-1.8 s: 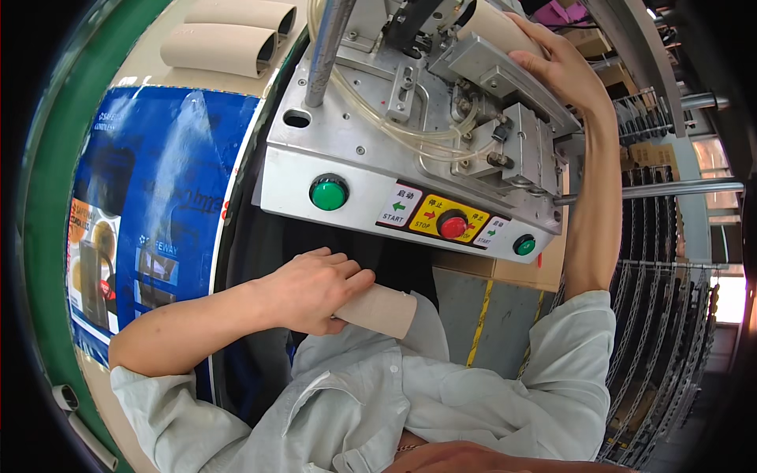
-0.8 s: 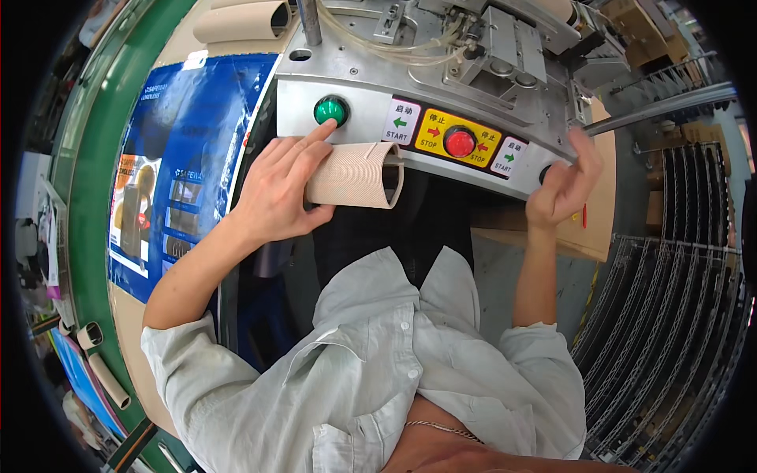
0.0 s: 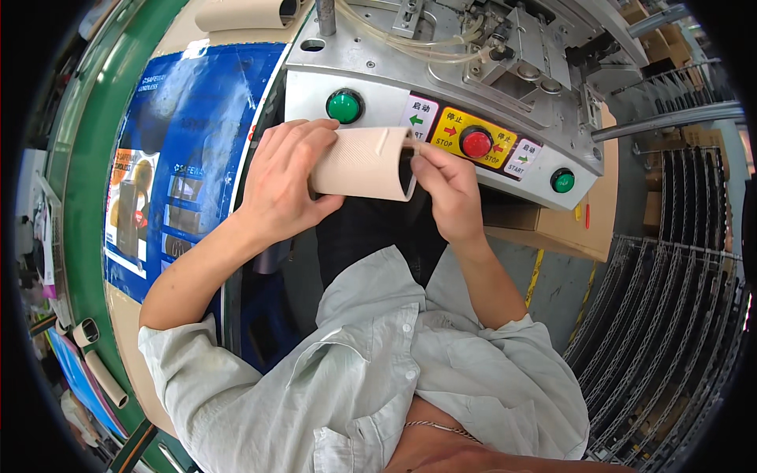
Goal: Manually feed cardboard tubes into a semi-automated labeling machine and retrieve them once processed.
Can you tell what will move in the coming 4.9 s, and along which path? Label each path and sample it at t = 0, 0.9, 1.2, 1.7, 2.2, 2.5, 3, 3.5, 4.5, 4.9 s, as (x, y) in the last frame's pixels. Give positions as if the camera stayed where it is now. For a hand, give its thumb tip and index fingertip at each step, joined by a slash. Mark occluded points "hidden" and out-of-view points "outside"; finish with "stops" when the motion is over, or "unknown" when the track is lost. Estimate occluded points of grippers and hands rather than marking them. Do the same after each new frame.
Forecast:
beige tube sleeve: (352, 163) (217, 50) (229, 49) (242, 28) (258, 6) outside (249, 5) stops
beige tube sleeve: (246, 13) (246, 13) (246, 13) outside outside outside outside stops
left hand: (336, 182)/(337, 129) (215, 65)/(217, 25) (221, 64)/(240, 15) (231, 40)/outside (250, 16)/outside (257, 8)/outside (376, 229)/(388, 224) (372, 211)/(374, 203) (373, 216)/(380, 205) (375, 217)/(381, 203)
right hand: (416, 161)/(397, 144) (400, 197)/(386, 195) (403, 199)/(397, 201) unknown

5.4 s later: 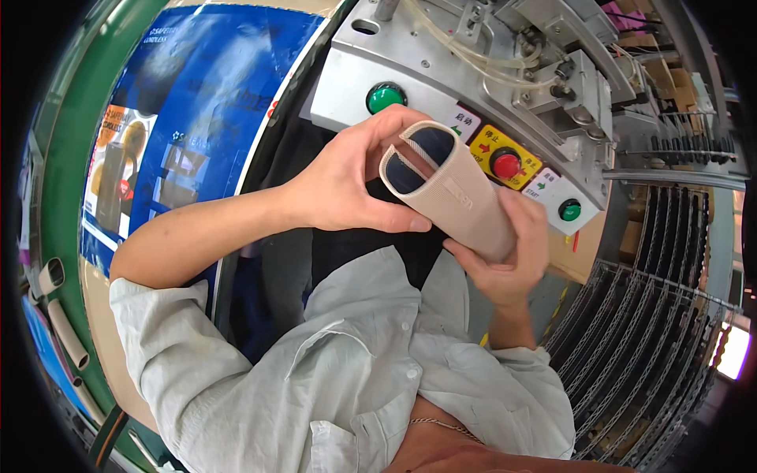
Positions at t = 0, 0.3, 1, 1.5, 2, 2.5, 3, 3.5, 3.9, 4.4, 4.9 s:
beige tube sleeve: (455, 195) (441, 204) (447, 212) (437, 212) (451, 213) (418, 217) (412, 199) (409, 188) (411, 191) (410, 179) (254, 11)
left hand: (416, 233)/(439, 137) (408, 237)/(438, 150) (404, 173)/(412, 180) (403, 173)/(415, 164) (394, 142)/(411, 144) (389, 219)/(432, 178) (385, 183)/(423, 162) (380, 183)/(420, 152) (379, 190)/(420, 154) (380, 193)/(415, 142) (240, 28)/outside
right hand: (454, 240)/(500, 194) (435, 249)/(487, 200) (452, 236)/(489, 222) (448, 240)/(483, 213) (455, 256)/(520, 216) (425, 254)/(479, 197) (455, 214)/(446, 190) (454, 206)/(454, 180) (466, 195)/(465, 182) (494, 187)/(470, 173) (400, 206)/(390, 202)

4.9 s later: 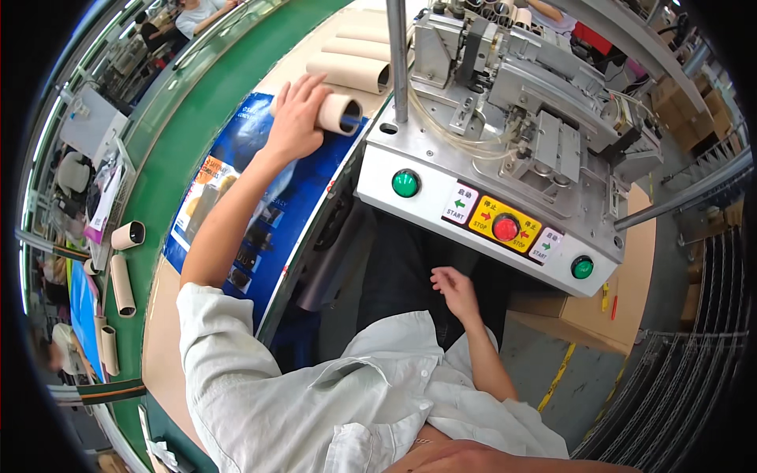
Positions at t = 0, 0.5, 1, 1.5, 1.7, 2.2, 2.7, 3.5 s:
beige tube sleeve: (322, 109) (342, 87) (345, 77) stops
beige tube sleeve: (128, 235) (128, 235) (128, 235) (128, 235) (123, 237) (128, 228) (246, 121) (447, 261)
left hand: (313, 120)/(330, 86) (330, 99)/(351, 65) (338, 87)/(354, 55) (169, 179)/(155, 179) (150, 210)/(140, 213) (135, 232)/(129, 236) (223, 150)/(221, 124) (422, 294)/(437, 244)
right hand: (441, 277)/(434, 274) (451, 273)/(444, 272) (452, 272)/(445, 272) (455, 272)/(448, 272) (453, 276)/(448, 276) (451, 277)/(447, 276) (433, 293)/(427, 263) (420, 312)/(447, 251)

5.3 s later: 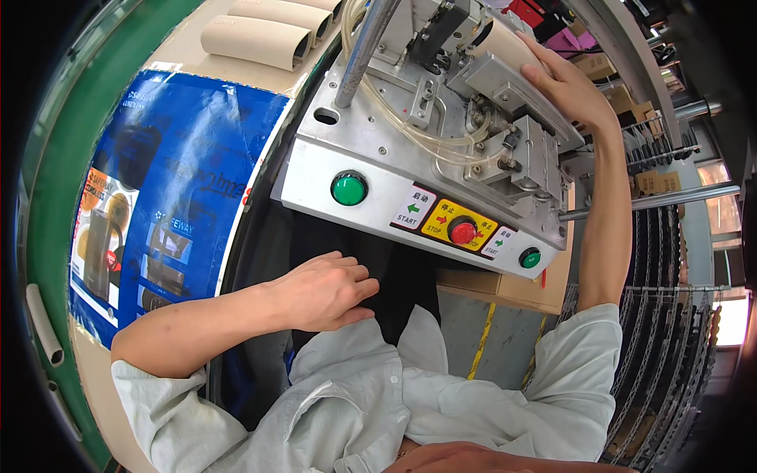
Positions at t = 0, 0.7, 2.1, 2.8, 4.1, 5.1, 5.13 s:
beige tube sleeve: (509, 50) (509, 50) hidden hidden hidden (607, 125) (607, 125)
beige tube sleeve: (44, 324) (44, 324) (44, 324) (44, 324) (41, 281) (491, 308) (502, 303)
left hand: (364, 311)/(356, 295) (368, 289)/(382, 268) (345, 243)/(367, 202) (353, 250)/(373, 223) (53, 292)/(40, 295) (505, 260)/(478, 232) (524, 240)/(498, 208)
right hand: (526, 80)/(522, 40) (514, 67)/(513, 33) (381, 292)/(378, 284) (382, 294)/(378, 291) (364, 252)/(359, 250) (467, 314)/(505, 279) (473, 316)/(512, 275)

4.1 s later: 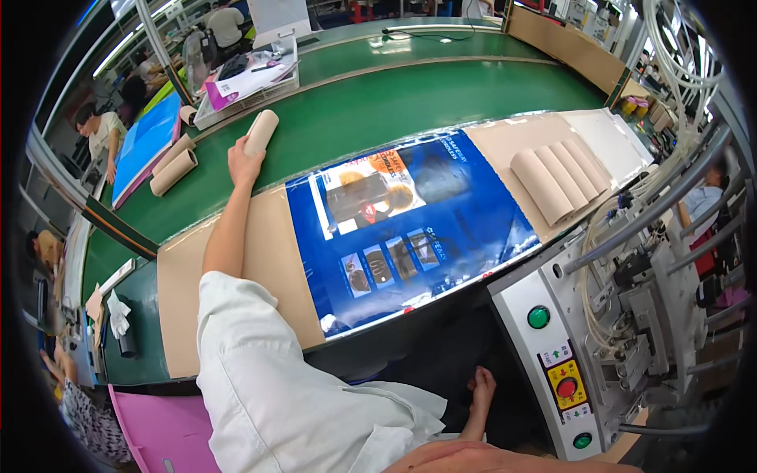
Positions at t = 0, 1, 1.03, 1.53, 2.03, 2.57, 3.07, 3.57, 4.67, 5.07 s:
beige tube sleeve: hidden (681, 353) (681, 353) (666, 309) (493, 409) (484, 388) (481, 388) hidden (513, 351) (520, 207)
beige tube sleeve: (259, 135) (552, 432) (557, 436) (559, 457) (672, 341) (660, 290) (658, 293) (658, 297) (663, 310) (663, 310)
left hand: (261, 153)/(248, 138) (589, 391)/(584, 376) (603, 388)/(601, 370) (649, 305)/(670, 288) (466, 396)/(503, 398) (458, 382)/(489, 378) (455, 383)/(487, 377) unknown
right hand: (479, 370)/(476, 366) (528, 437)/(569, 425) (528, 442)/(572, 429) outside/(558, 434) (651, 366)/(689, 339) (656, 312)/(671, 282) (654, 317)/(668, 285) (658, 314)/(666, 286) (599, 415)/(623, 407) (505, 409)/(506, 401)

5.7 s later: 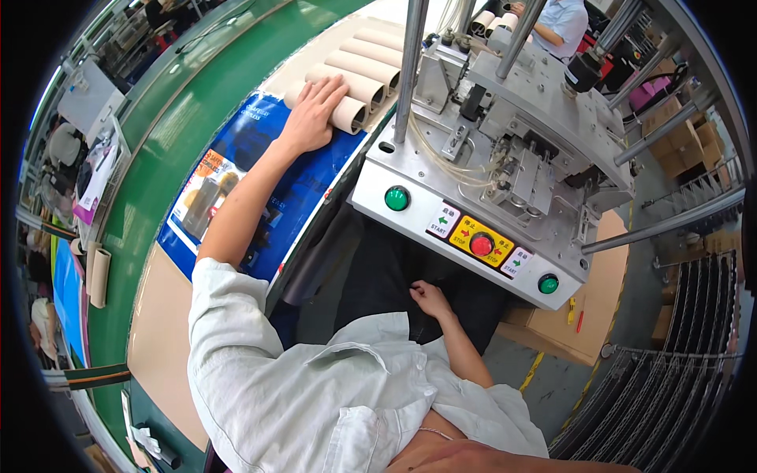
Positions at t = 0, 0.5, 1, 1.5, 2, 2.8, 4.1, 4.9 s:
beige tube sleeve: (331, 109) (349, 248) (412, 312) (415, 324) (416, 326) (416, 326) (399, 336) (400, 329)
small red-handled blade: (580, 320) (580, 320) (531, 311) (444, 290) (445, 295) (445, 298) (424, 304) (485, 299)
left hand: (323, 119)/(344, 87) (344, 300)/(380, 243) (406, 331)/(433, 302) (408, 337)/(441, 297) (411, 342)/(437, 309) (407, 346)/(437, 306) (408, 302)/(415, 315) (408, 298)/(425, 307)
right hand: (412, 290)/(413, 285) (543, 308)/(546, 305) (597, 320)/(600, 316) (470, 302)/(464, 290) (471, 308)/(464, 296) (471, 315)/(463, 298) (455, 313)/(455, 318) (509, 308)/(504, 293)

